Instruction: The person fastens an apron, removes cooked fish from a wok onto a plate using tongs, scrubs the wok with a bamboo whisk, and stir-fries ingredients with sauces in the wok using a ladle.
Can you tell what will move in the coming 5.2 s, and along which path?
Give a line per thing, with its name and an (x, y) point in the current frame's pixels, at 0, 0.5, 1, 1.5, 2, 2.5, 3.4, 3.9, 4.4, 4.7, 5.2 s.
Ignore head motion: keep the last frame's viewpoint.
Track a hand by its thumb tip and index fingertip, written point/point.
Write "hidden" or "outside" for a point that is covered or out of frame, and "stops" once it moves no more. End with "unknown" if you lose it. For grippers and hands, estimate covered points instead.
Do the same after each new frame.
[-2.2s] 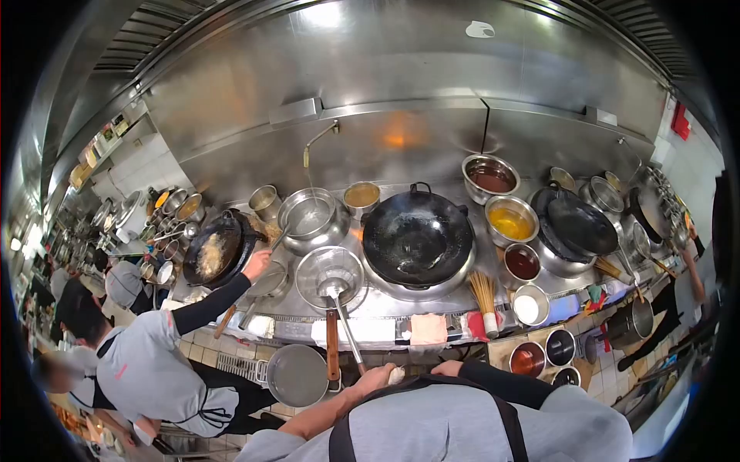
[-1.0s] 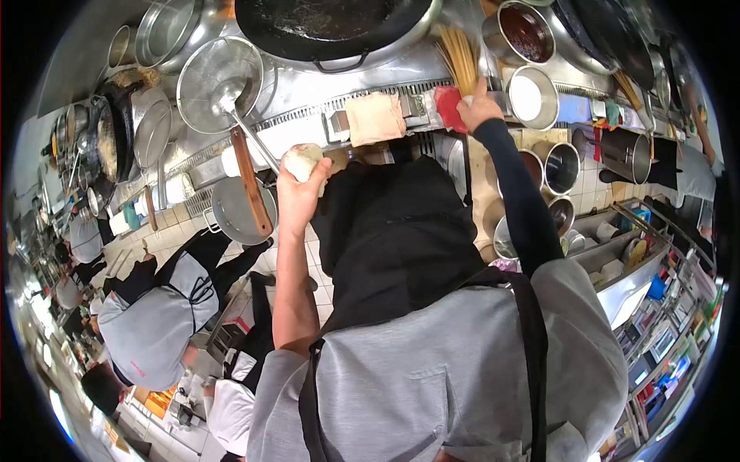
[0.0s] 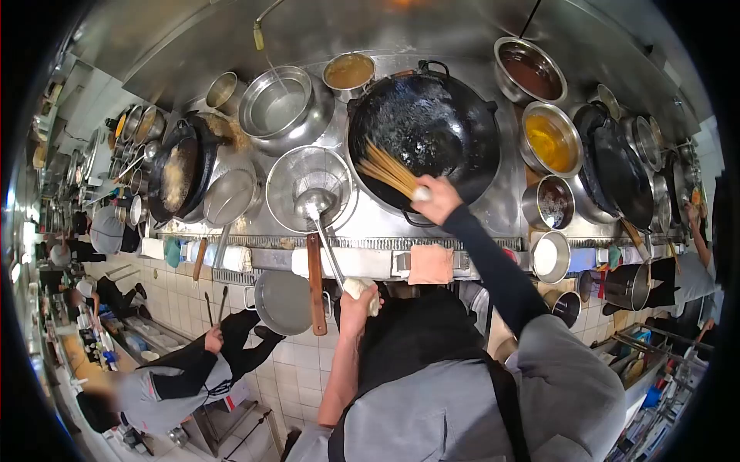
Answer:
bamboo wok whisk: (393, 174) (416, 196) (417, 187) (440, 198) (413, 175) (420, 170) (396, 131) (424, 102) (421, 185) (409, 139) (405, 132)
folded white cloth: (361, 292) (359, 301) (368, 303) (366, 296) (407, 216) (403, 218) (388, 207) (390, 263) (364, 299) (367, 282) (346, 293)
left hand: (374, 287)/(373, 287) (370, 295)/(370, 294) (382, 297)/(380, 295) (373, 286)/(380, 287) (424, 213)/(427, 220) (421, 212)/(421, 217) (403, 209)/(403, 215) (404, 265)/(398, 261) (379, 299)/(376, 296) (378, 282)/(378, 279) (359, 293)/(360, 290)
right hand: (417, 195)/(419, 179) (446, 208)/(451, 203) (443, 185)/(444, 182) (471, 199)/(473, 194) (440, 188)/(440, 178) (440, 194)/(442, 187) (403, 160)/(408, 155) (425, 142)/(429, 136) (445, 194)/(444, 187) (427, 159)/(427, 155) (420, 157)/(421, 155)

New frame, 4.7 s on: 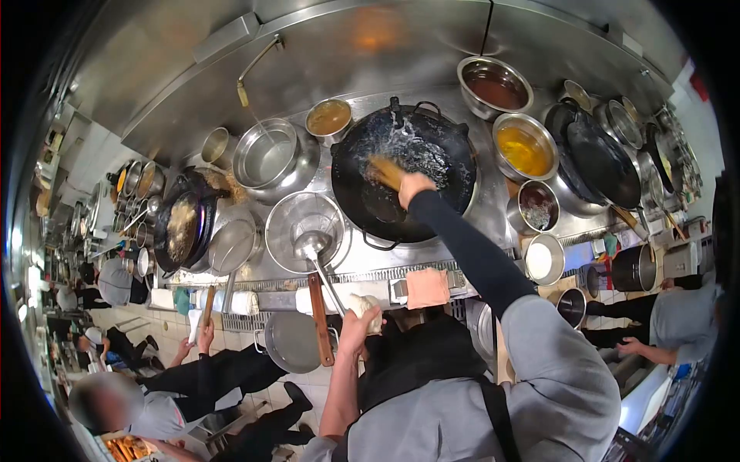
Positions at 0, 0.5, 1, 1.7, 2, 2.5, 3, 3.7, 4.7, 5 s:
bamboo wok whisk: (388, 173) (385, 167) (377, 182) (377, 152) (385, 142) (414, 150) (414, 152) (373, 193) (472, 233) (462, 235)
black two-handled wok: (404, 174) (404, 174) (404, 174) (404, 174) (404, 174) (404, 174) (402, 175) (405, 175) (428, 170) (441, 183)
folded white cloth: (365, 310) (346, 322) (351, 324) (362, 314) (365, 309) (377, 257) (367, 243) (364, 243) (419, 233) (448, 291)
left hand: (375, 308)/(376, 306) (359, 320)/(359, 317) (364, 322)/(364, 319) (373, 312)/(374, 309) (374, 306)/(376, 304) (359, 238)/(378, 247) (383, 235)/(383, 237) (380, 241)/(379, 240) (418, 241)/(397, 234) (445, 281)/(417, 270)
right hand: (406, 189)/(406, 185) (399, 188)/(401, 186) (395, 199)/(397, 193) (392, 178)/(395, 174) (397, 174)/(400, 169) (432, 175)/(433, 173) (432, 169)/(431, 166) (401, 206)/(399, 200) (495, 236)/(491, 239) (476, 232)/(473, 237)

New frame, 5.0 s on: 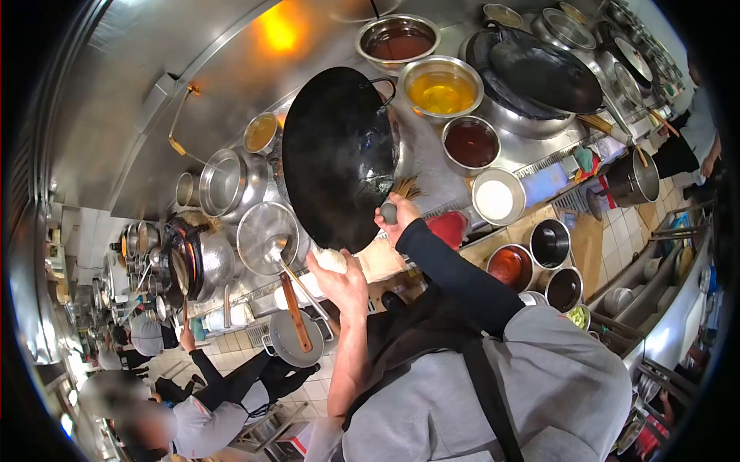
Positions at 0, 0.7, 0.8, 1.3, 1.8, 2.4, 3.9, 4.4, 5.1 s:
bamboo wok whisk: (399, 198) (447, 190) stops
black two-handled wok: (339, 159) (324, 172) (327, 165) (338, 158) stops
folded white cloth: (331, 261) (306, 242) (319, 233) (357, 250) (350, 356) (383, 249) (382, 257) stops
long steel ladle: (299, 284) (299, 284) (299, 284) (299, 284) (293, 275) (450, 119) (472, 187) (474, 191) (464, 198)
left hand: (344, 252)/(313, 249) (319, 236)/(318, 237) (328, 226)/(329, 226) (357, 239)/(368, 245) (356, 381)/(368, 353) (391, 266)/(372, 245) (351, 286)/(350, 281) (350, 266)/(350, 262) (345, 229)/(346, 225)
right hand: (392, 193)/(391, 198) (451, 249)/(454, 229) (437, 273)/(437, 259) (351, 338)/(360, 325) (317, 324)/(320, 312) (458, 188)/(464, 193) (466, 264)/(468, 264) (493, 244)/(486, 244) (486, 248)/(474, 246)

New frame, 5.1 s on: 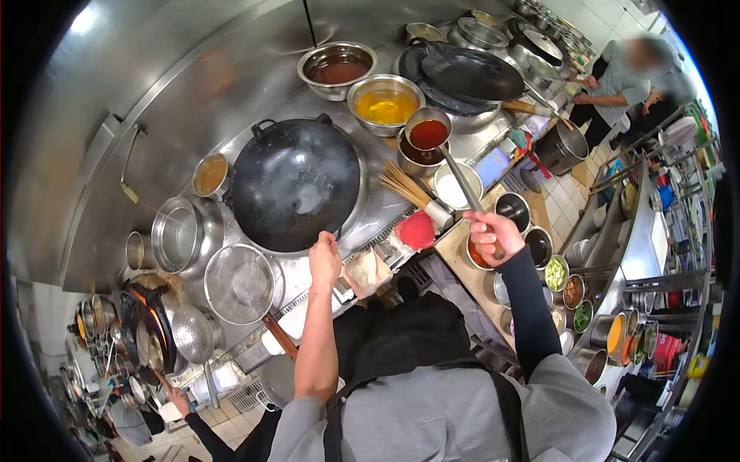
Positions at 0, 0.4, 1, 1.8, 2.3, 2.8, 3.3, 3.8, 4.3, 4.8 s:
long steel ladle: (456, 173) (342, 201) (355, 162) (445, 171) (412, 191) (319, 234) (312, 254) (559, 264) stops
left hand: (333, 244)/(332, 241) (337, 249)/(333, 245) (362, 307)/(360, 305) (358, 297)/(355, 295) (351, 310)/(348, 307) (316, 283)/(328, 276) (304, 303)/(292, 294) (543, 271)/(549, 260) (552, 283)/(561, 278) (550, 283)/(556, 280)
right hand: (480, 214)/(469, 216) (402, 220)/(388, 227) (411, 212)/(390, 213) (471, 219)/(462, 216) (456, 241)/(442, 236) (327, 299)/(329, 288) (551, 276)/(551, 271) (580, 307)/(578, 308) (577, 305)/(573, 304) (576, 320)/(574, 317)

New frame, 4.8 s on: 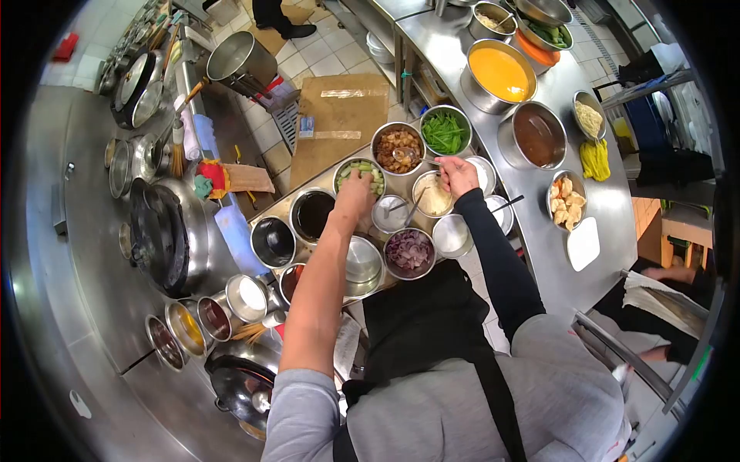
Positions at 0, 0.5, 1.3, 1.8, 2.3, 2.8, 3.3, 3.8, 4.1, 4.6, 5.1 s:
long steel ladle: (261, 402) (261, 402) (261, 402) (261, 402) (261, 402) (261, 402) (261, 402) (261, 434) (252, 433) (291, 427) (309, 454)
small metal spoon: (416, 158) (522, 190) (427, 161) (427, 161) (427, 161) hidden hidden hidden hidden hidden hidden
shallow steel bowl for fried pieces: (567, 201) (567, 201) (567, 201) (567, 201) (579, 212) (296, 312) outside (260, 448) (242, 444) (250, 446) (551, 310)
left hand: (370, 195)/(370, 180) (361, 184)/(361, 180) (350, 170)/(350, 171) (339, 168)/(345, 165) (423, 205)/(424, 199) (270, 337)/(271, 330) outside (271, 433)/(269, 434) (264, 429)/(257, 427) (272, 434)/(275, 438) (522, 306)/(520, 301)
right hand: (441, 159)/(435, 162) (541, 210)/(532, 205) (450, 178)/(445, 175) (559, 232)/(555, 232) (575, 240)/(577, 248) (334, 301)/(345, 297) (314, 419)/(313, 415) (301, 404)/(292, 399) (290, 404)/(280, 398) (324, 411)/(330, 401) (466, 414)/(440, 410)

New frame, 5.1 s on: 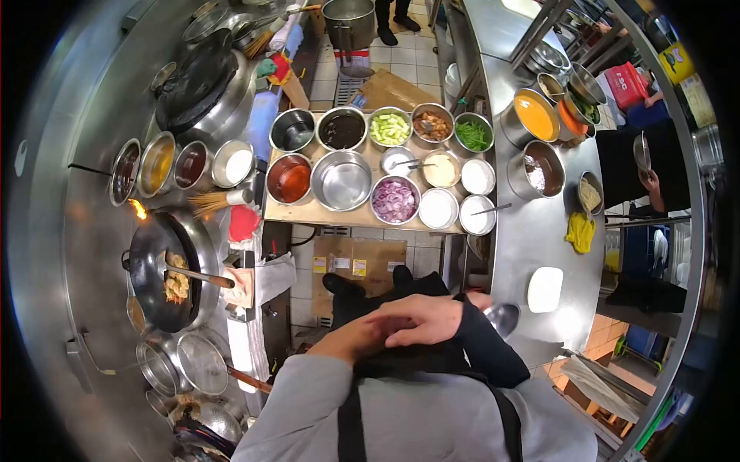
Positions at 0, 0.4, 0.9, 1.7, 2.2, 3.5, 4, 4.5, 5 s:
long steel ladle: (191, 274) (191, 274) (147, 310) (118, 342) (139, 388) (200, 181) (209, 172) (203, 171) (201, 163)
shallow steel bowl for fried pieces: (499, 320) (532, 325) hidden hidden hidden hidden hidden hidden hidden
left hand: (471, 307)/(471, 301) (477, 303)/(475, 295) (261, 321)/(263, 323) (236, 345)/(232, 351) (235, 346)/(231, 352) (220, 208)/(203, 212) (239, 182)/(214, 186) stops
right hand: (392, 342)/(365, 322) (427, 299)/(414, 283) (216, 287)/(208, 274) (142, 322)/(141, 320) (166, 373)/(164, 368) (288, 208)/(280, 186) (295, 203)/(291, 186) (289, 188)/(286, 171) (285, 175)/(284, 174)

